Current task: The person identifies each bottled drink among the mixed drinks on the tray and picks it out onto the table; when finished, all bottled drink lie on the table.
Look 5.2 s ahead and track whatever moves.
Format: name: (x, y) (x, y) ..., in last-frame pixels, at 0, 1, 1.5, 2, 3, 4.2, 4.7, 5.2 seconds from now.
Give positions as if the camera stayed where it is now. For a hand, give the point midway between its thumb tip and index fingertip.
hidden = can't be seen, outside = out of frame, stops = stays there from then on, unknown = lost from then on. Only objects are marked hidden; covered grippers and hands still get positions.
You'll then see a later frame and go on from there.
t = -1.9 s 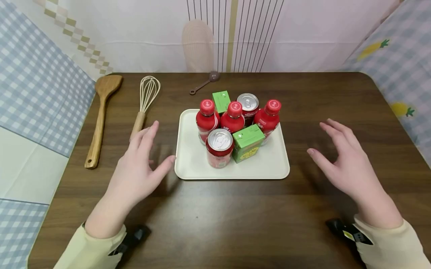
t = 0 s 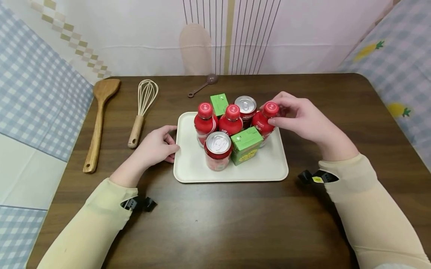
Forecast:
red drink bottle: (265, 123) (265, 123) (264, 123) (265, 123) (286, 109) (305, 105) stops
right hand: (268, 115) (268, 115) (268, 115) (267, 116) (294, 95) (313, 89) (325, 73) (248, 109)

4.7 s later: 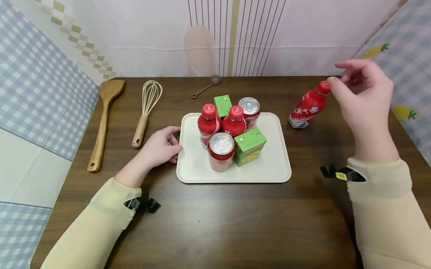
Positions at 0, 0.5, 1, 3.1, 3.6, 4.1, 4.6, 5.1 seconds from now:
red drink bottle: (234, 126) (234, 126) (233, 125) (233, 125) (233, 125) (233, 125) (235, 121) (243, 107)
right hand: (330, 74) (251, 110) (235, 119) (235, 119) (235, 122) (234, 121) (236, 112) (250, 91)

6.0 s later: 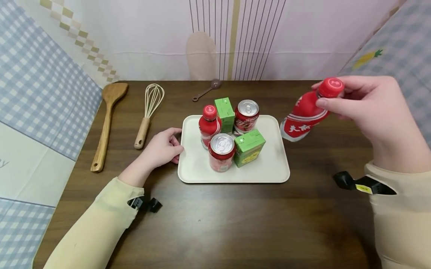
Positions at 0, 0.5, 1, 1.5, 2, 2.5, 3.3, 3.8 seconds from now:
red drink bottle: (307, 112) (311, 133) (314, 135) stops
right hand: (321, 96) (322, 121) (325, 124) (326, 125) (326, 124) (343, 112) (227, 108) (209, 117)

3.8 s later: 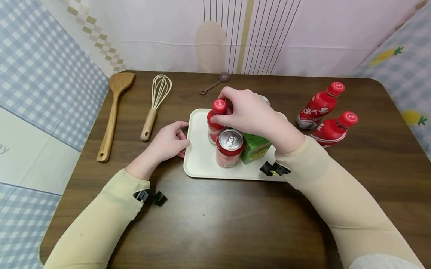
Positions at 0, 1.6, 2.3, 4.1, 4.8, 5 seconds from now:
red drink bottle: (217, 123) (219, 123) (218, 122) (317, 136) (334, 161) (334, 160)
right hand: (218, 112) (217, 114) (216, 115) (338, 120) (352, 151) (351, 152)

